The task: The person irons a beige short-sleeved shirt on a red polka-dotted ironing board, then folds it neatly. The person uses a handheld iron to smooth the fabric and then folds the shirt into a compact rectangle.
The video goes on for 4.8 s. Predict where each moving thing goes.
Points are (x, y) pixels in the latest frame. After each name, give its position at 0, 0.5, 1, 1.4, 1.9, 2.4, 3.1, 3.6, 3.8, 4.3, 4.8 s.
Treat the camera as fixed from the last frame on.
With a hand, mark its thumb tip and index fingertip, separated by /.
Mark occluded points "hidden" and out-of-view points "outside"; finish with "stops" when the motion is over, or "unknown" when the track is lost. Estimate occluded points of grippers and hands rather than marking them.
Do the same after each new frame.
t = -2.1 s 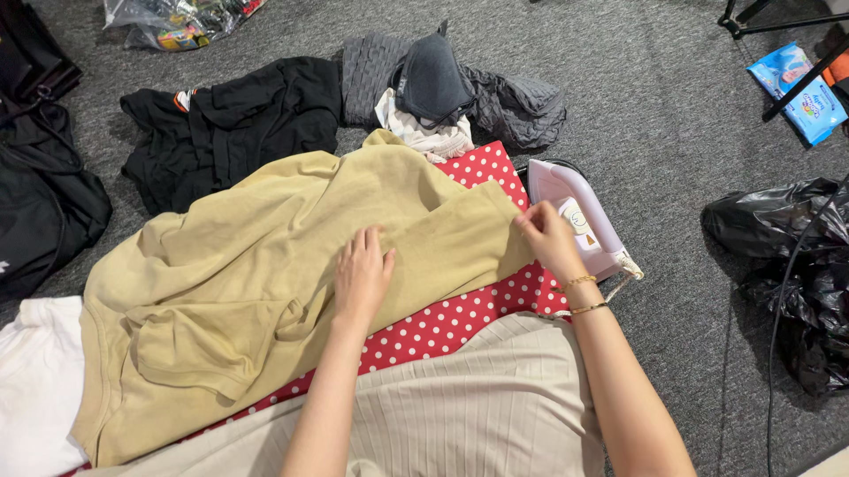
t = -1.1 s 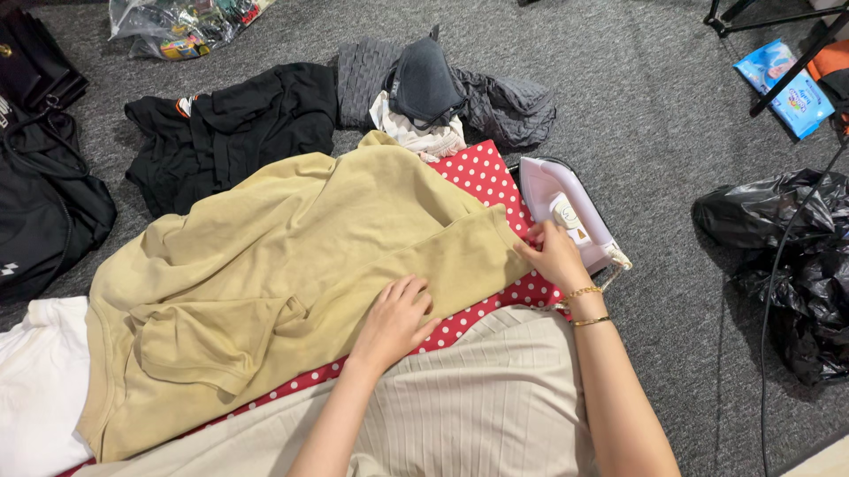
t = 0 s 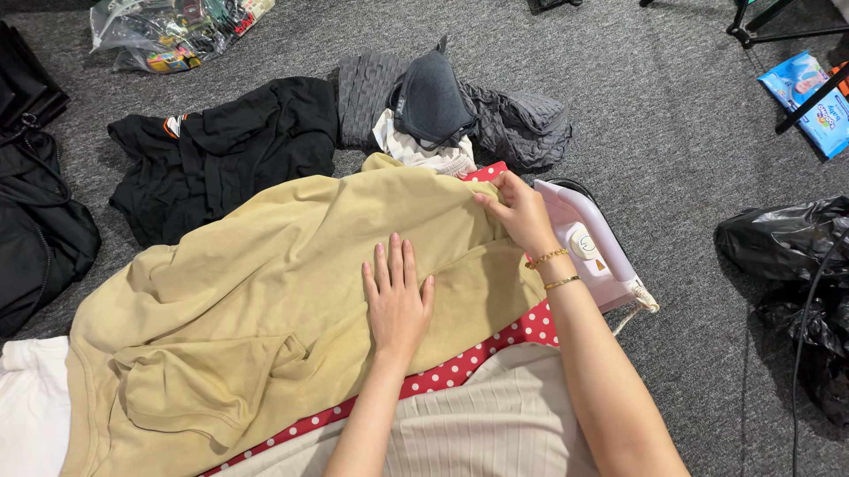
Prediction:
beige short-sleeved shirt: (292, 305) (290, 305) (294, 308) (284, 320) (288, 304) (281, 304) (276, 307) (282, 301) (288, 299) (273, 306) (283, 301)
left hand: (430, 279)/(403, 242) (428, 280)/(402, 242) (416, 297)/(405, 260) (331, 343)/(324, 316) (246, 441)/(236, 418) (250, 377)/(233, 362) (234, 351)/(216, 326) (111, 365)/(102, 361) (125, 343)/(127, 349) (88, 345)/(109, 364) (133, 371)/(146, 382)
right hand: (478, 196)/(494, 192) (491, 207)/(509, 195) (487, 254)/(492, 232) (431, 289)/(436, 259) (395, 364)/(378, 350) (393, 304)/(388, 278) (387, 301)/(392, 273) (246, 350)/(270, 351) (244, 348)/(271, 347) (251, 319)/(244, 327) (252, 334)/(261, 338)

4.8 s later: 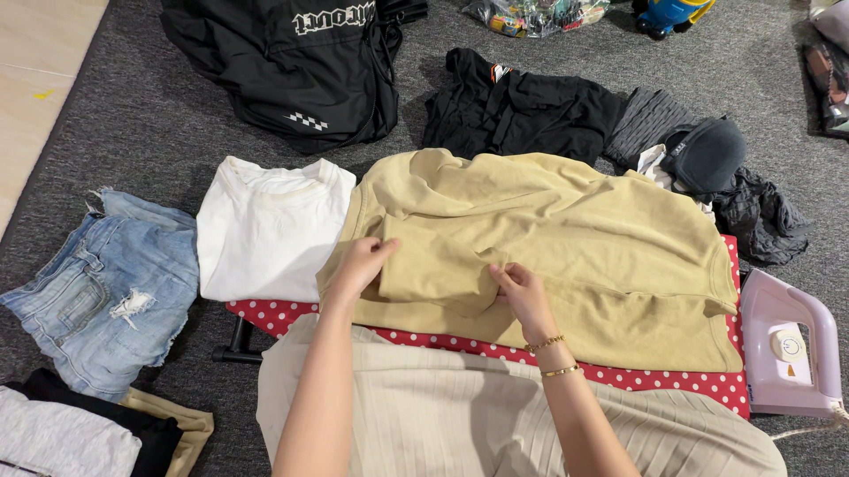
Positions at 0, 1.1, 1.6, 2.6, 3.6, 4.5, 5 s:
beige short-sleeved shirt: (528, 254) (524, 258) (519, 263) (513, 266) (516, 274) (535, 256) (527, 257)
left hand: (396, 242)/(389, 256) (341, 291)/(316, 281) (327, 295)/(312, 267) (352, 179)/(341, 181) (540, 261)/(536, 236) (700, 245)/(699, 214) (671, 246)/(658, 222)
right hand: (496, 266)/(491, 273) (439, 340)/(443, 306) (448, 326)/(441, 309) (464, 246)/(471, 218) (645, 286)/(647, 274) (686, 297)/(702, 297) (668, 296)/(680, 296)

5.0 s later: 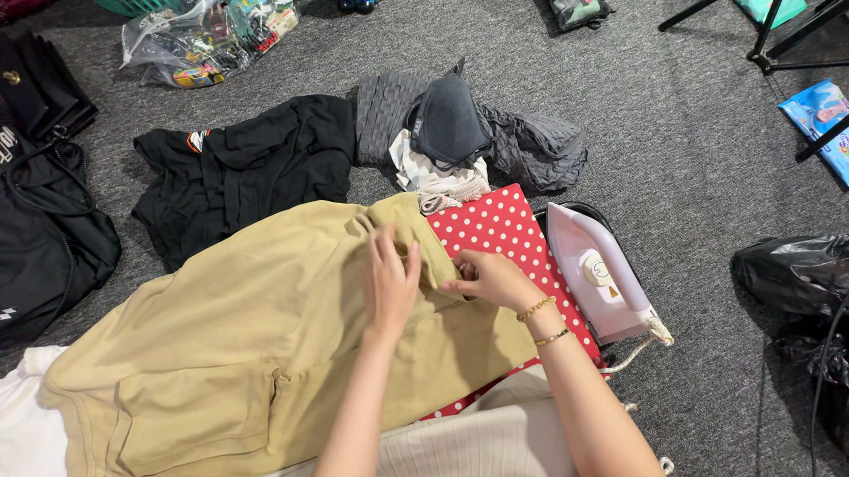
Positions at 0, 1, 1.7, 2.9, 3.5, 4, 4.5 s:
beige short-sleeved shirt: (281, 338) (298, 335) (295, 333) (279, 363) (269, 383) (260, 375) (285, 358)
left hand: (415, 247)/(393, 229) (431, 205)/(428, 192) (429, 190)/(426, 178) (430, 327)/(426, 307) (236, 367)/(222, 342) (192, 362)/(162, 331) (240, 354)/(217, 322)
right hand: (446, 288)/(464, 275) (496, 214)/(505, 213) (501, 224)/(503, 223) (499, 284)/(499, 273) (282, 301)/(285, 283) (236, 342)/(232, 326) (300, 255)/(326, 245)

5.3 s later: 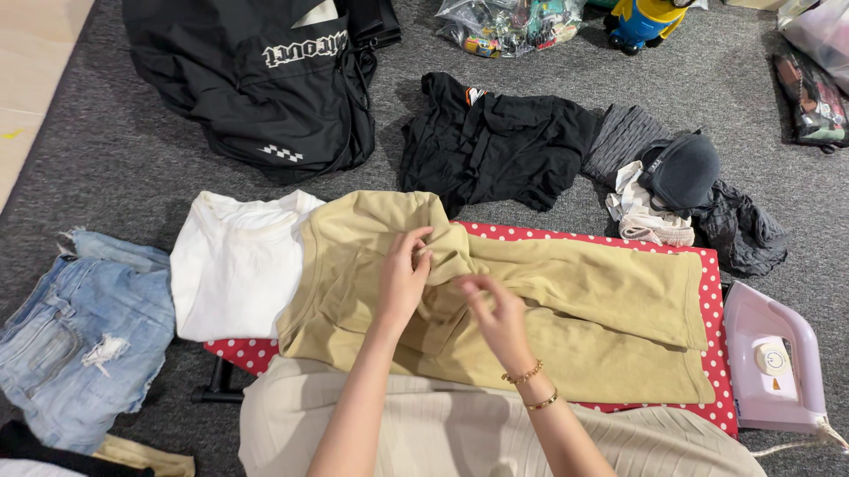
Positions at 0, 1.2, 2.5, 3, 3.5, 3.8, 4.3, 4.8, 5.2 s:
beige short-sleeved shirt: (484, 305) (482, 314) (491, 299) (474, 295) (480, 315) (480, 321) (480, 330) (481, 330) (481, 312)
left hand: (431, 252)/(431, 230) (360, 216)/(335, 215) (326, 192)/(319, 183) (414, 327)/(406, 297) (395, 336)/(388, 329) (392, 336)/(386, 316) (363, 317)/(356, 306) (344, 310)/(333, 307) (366, 276)/(357, 269)
right hand: (463, 287)/(462, 282) (467, 261)/(468, 247) (484, 230)/(490, 225) (445, 318)/(441, 303) (431, 345)/(442, 329) (410, 343)/(416, 324) (448, 334)/(452, 317) (479, 330)/(481, 316) (465, 310)/(472, 314)

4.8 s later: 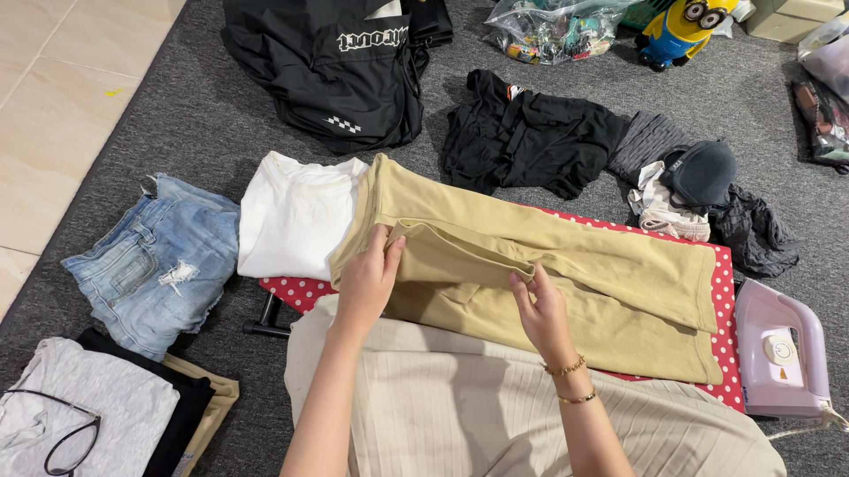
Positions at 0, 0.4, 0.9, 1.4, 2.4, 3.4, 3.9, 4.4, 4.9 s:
beige short-sleeved shirt: (517, 276) (514, 271) (514, 271) (527, 268) (525, 275) (519, 279) (528, 283) (528, 286) (537, 285)
left hand: (402, 243)/(390, 241) (416, 227)/(406, 221) (400, 248)/(383, 226) (406, 250)/(395, 228) (506, 289)/(505, 255) (530, 295)/(537, 275) (551, 294)/(553, 281) (599, 245)/(599, 229) (608, 250)/(603, 225)
right hand: (513, 281)/(515, 270) (498, 270)/(503, 277) (496, 267)/(510, 256) (522, 273)/(531, 260) (607, 315)/(615, 298) (708, 346)/(717, 333) (714, 352)/(721, 346) (714, 278)/(726, 262) (740, 267)/(762, 262)

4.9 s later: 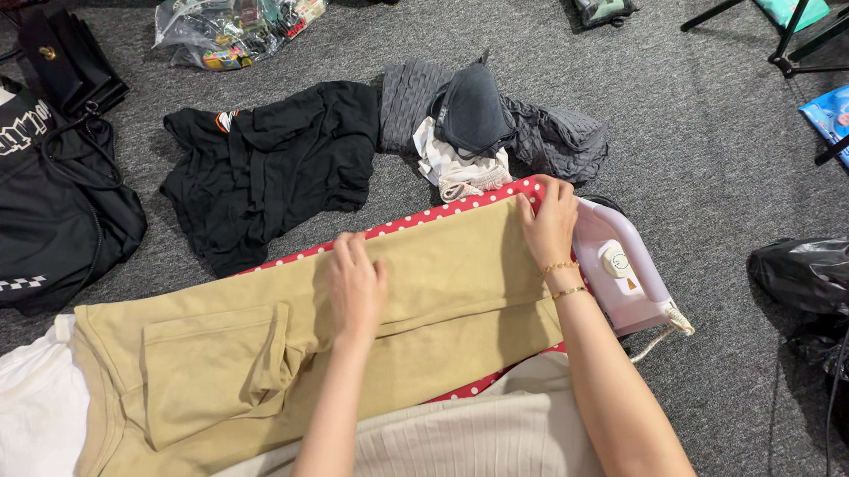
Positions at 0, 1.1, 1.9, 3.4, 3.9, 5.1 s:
beige short-sleeved shirt: (325, 344) (328, 343) (328, 346) (324, 340) (318, 339) (359, 320)
left hand: (382, 260)/(362, 235) (504, 320)/(488, 277) (414, 297)/(427, 282) (377, 338)/(352, 300) (372, 349)/(345, 306) (397, 297)/(411, 283)
right hand: (521, 196)/(538, 179) (522, 274)/(533, 267) (456, 296)/(463, 273) (443, 227)/(457, 215) (455, 297)/(473, 286) (419, 290)/(434, 265)

